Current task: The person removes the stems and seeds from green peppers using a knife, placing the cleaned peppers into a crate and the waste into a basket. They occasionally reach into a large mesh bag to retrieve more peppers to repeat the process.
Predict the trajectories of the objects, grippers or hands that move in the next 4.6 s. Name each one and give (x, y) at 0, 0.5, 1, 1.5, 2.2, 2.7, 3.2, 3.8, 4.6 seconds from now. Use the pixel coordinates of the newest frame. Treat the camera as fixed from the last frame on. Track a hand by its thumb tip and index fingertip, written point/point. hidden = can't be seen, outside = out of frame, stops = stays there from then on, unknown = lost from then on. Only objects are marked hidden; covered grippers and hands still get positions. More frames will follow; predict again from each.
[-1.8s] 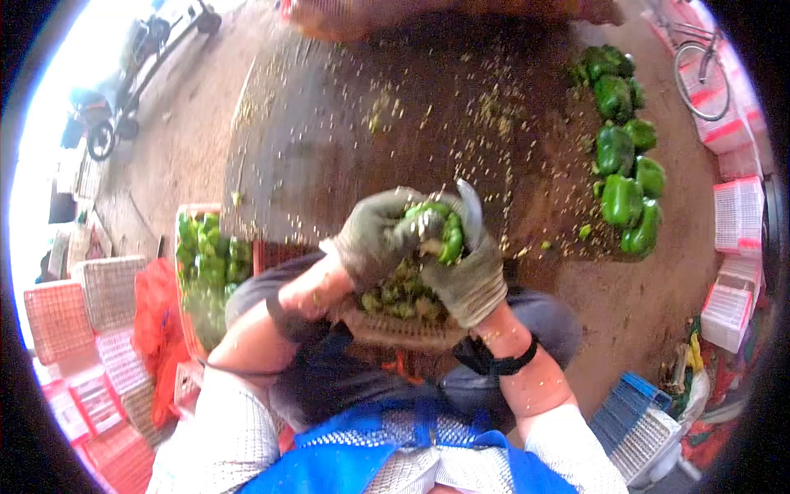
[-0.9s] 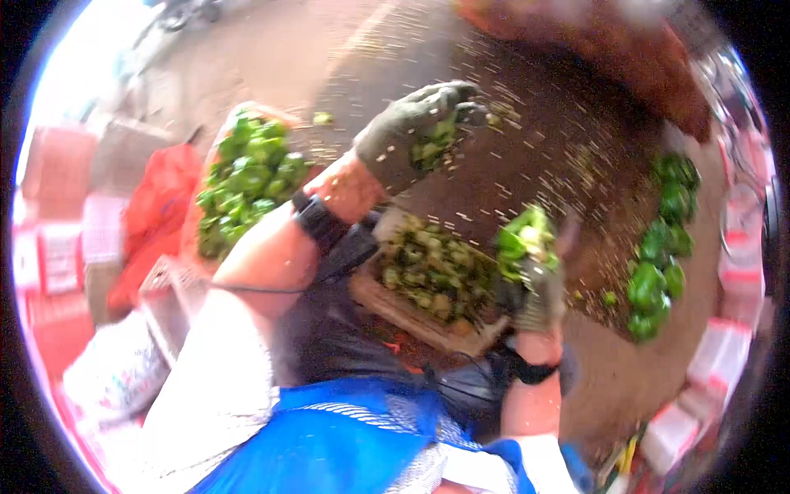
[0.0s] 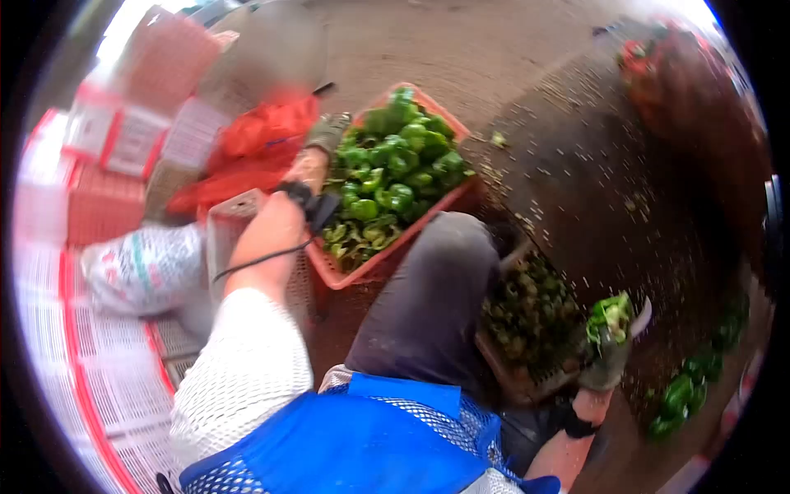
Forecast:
curved knife: (641, 319) (650, 336) hidden hidden (660, 342) (617, 313) (623, 343) (655, 342) (633, 332)
green bell pepper: (609, 321) (636, 332) (619, 317) (625, 319) (639, 346) (599, 322) (602, 347) (625, 345) (599, 335)
left hand: (336, 119)/(339, 116) (638, 325)/(633, 320) (628, 333)/(623, 325) (627, 338)/(621, 329) (626, 364)/(642, 356) (605, 342)/(607, 332) (570, 381)/(599, 355) (599, 379)/(623, 343) (567, 364)/(602, 338)
right hand: (612, 319)/(639, 293) (615, 328)/(655, 314) (602, 317)/(631, 305) (595, 333)/(643, 308) (617, 365)/(662, 316) (586, 338)/(599, 306) (591, 377)/(617, 319) (626, 373)/(650, 313) (600, 355)/(631, 306)

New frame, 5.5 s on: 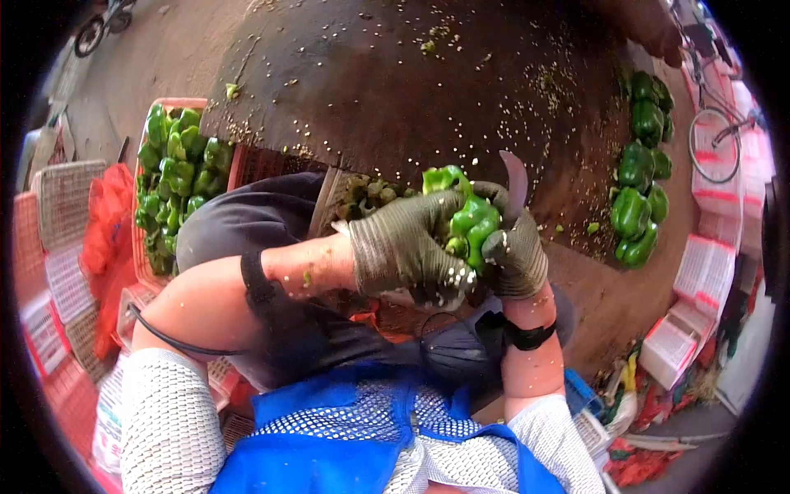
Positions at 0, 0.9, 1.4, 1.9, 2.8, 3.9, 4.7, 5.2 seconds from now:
curved knife: (515, 185) (532, 175) (522, 197) (453, 204) (413, 178) hidden (422, 189) (454, 202)
green bell pepper: (465, 220) (489, 193) (477, 163) (473, 182) (499, 176) (508, 207) (486, 179) (494, 186)
left hand: (478, 287)/(497, 231) (504, 247)/(506, 158) (500, 218)/(484, 126) (483, 232)/(487, 157) (513, 129)/(500, 135) (533, 184)/(506, 158) (500, 167)/(496, 127) (506, 152)/(500, 128)
right hand: (490, 240)/(465, 184) (535, 207)/(475, 177) (492, 219)/(489, 179) (436, 219)/(428, 205) (394, 208)/(393, 202) (377, 242)/(366, 206) (396, 232)/(390, 219) (455, 240)/(433, 225)

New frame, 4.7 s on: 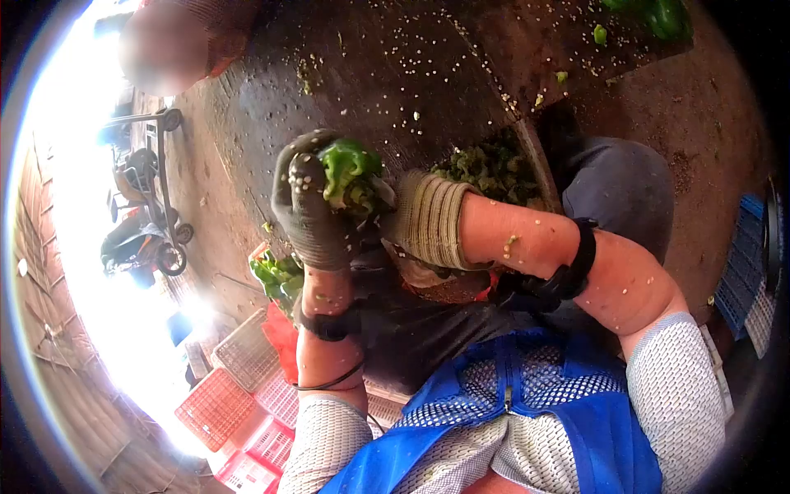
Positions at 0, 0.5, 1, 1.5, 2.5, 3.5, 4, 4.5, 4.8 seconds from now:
curved knife: (384, 191) (382, 194) (379, 199) (420, 114) (419, 163) (248, 255) (462, 165) (445, 94) (444, 118)
green bell pepper: (351, 175) (357, 175) (345, 171) (338, 155) (310, 372) hidden hidden hidden hidden
pale pepper core: hidden hidden hidden (272, 178) (255, 193) stops
red mesh bag of peppers: (197, 40) (197, 40) (197, 40) (197, 40) (197, 40) (197, 40) (197, 40) outside outside
left hand: (335, 166)/(318, 135) (304, 170)/(310, 140) (302, 153)/(342, 132) (291, 143)/(331, 125) (303, 380)/(301, 372) (340, 293)/(329, 282) (286, 315)/(269, 309) (175, 60)/(170, 59) (172, 52)/(170, 50)
right hand: (385, 243)/(384, 232) (372, 242)/(356, 242) (374, 254)/(383, 269) (411, 169)/(401, 178) (413, 189)/(415, 185) (264, 271)/(269, 267) (431, 202)/(428, 202) (420, 126)/(414, 107) (444, 159)/(433, 157)

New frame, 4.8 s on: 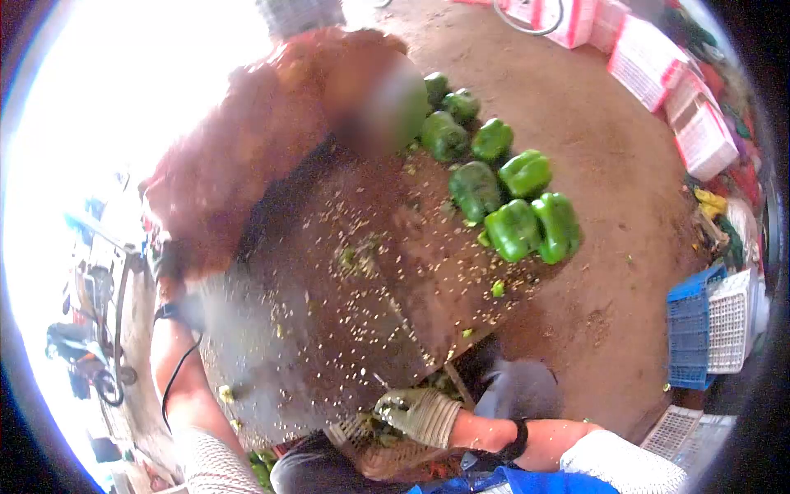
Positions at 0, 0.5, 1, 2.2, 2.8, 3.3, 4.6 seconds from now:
curved knife: (384, 385) (387, 380) (472, 362) (313, 401) (236, 313) (291, 335) (364, 346)
red mesh bag of peppers: (265, 136) (254, 143) (238, 218) (211, 238) (205, 251) (242, 228) (241, 243)
blue tie string: hidden hidden (224, 324) (211, 313) (216, 318) (270, 348) (264, 342)
left hand: (170, 239)/(167, 232) (167, 271)/(161, 260) (291, 323)/(284, 302) (203, 310)/(230, 322) (225, 346)/(233, 341) (269, 364)/(273, 357) (255, 338)/(251, 324)
right hand: (385, 412)/(378, 408) (382, 407)/(378, 401) (441, 386)/(436, 377) (315, 428)/(314, 415) (246, 336)/(257, 330) (316, 352)/(325, 347) (363, 375)/(362, 369)

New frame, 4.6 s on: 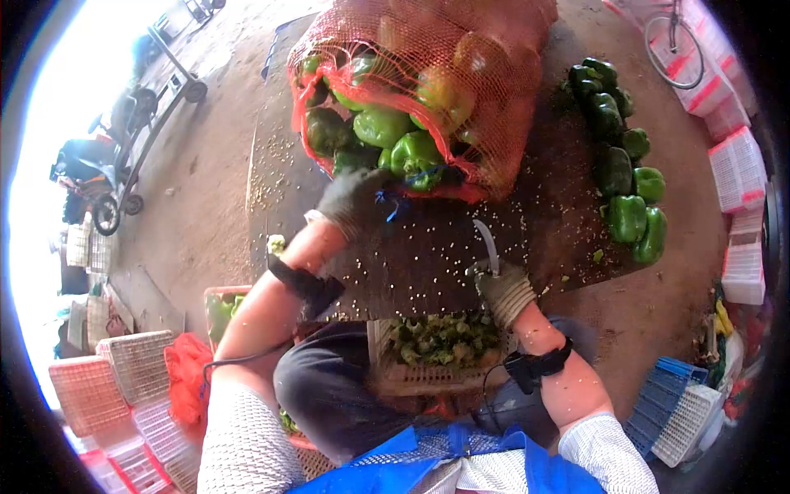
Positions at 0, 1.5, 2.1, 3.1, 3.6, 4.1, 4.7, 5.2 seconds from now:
curved knife: (489, 247) (375, 268) (537, 318) (550, 319) (435, 379) (406, 383) (480, 325) (448, 328)
red mesh bag of peppers: (426, 86) (425, 116) stops
blue tie string: (391, 198) (419, 353) (449, 393) hidden hidden hidden hidden hidden
green bell pepper: (417, 159) (417, 159) (417, 159) (454, 353) (421, 449) (418, 439) (422, 352) (346, 336)
left hand: (380, 189)/(382, 172) (422, 404)/(432, 403) (445, 386)/(471, 357) (463, 341)/(429, 298) (424, 444)/(403, 382) (432, 440)/(432, 394) (438, 367)/(382, 291) (344, 353)/(309, 274)
right hand: (475, 275)/(471, 270) (374, 282)/(387, 282) (506, 352)/(496, 344) (532, 346)/(528, 335) (456, 405)/(450, 389) (422, 407)/(438, 372) (465, 357)/(457, 338) (387, 359)/(381, 354)

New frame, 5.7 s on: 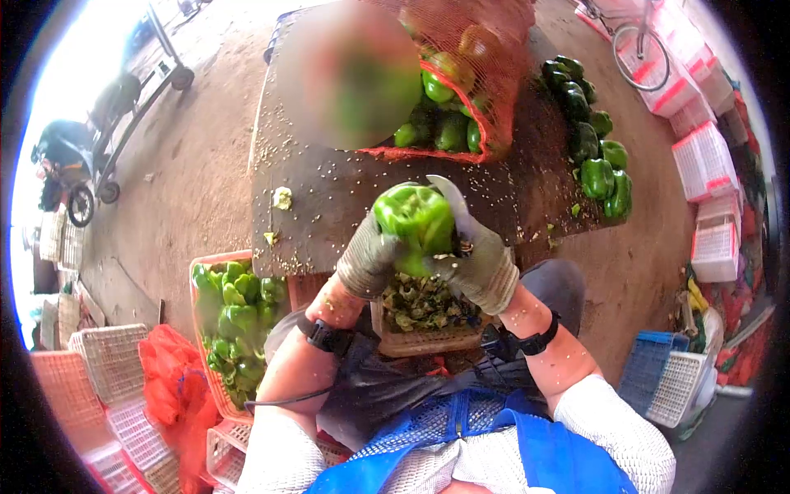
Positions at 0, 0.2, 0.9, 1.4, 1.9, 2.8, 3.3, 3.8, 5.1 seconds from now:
curved knife: (454, 207) (467, 204) (475, 206) (496, 198) (497, 208) (499, 233) (469, 225) (462, 220) (394, 322)
green bell pepper: (415, 225) (433, 215) (461, 218) (468, 254) (530, 262) (462, 273) (462, 231) (459, 220) (259, 348)
torn green pepper piece: hidden hidden hidden (413, 237) (199, 364) hidden hidden hidden hidden
left hand: (405, 233)/(419, 186) (420, 210)/(419, 183) (470, 189)/(470, 193) (425, 201)/(447, 216) (205, 364)/(205, 351) (250, 319)/(243, 306) (485, 233)/(477, 223) (469, 211)/(473, 220) (275, 381)/(243, 350)
right hand: (422, 262)/(436, 190) (433, 251)/(446, 189) (468, 235)/(478, 190) (469, 260)/(459, 226) (488, 278)/(480, 240) (453, 300)/(457, 236) (468, 241)/(471, 201) (462, 243)/(465, 187) (377, 393)/(370, 306)

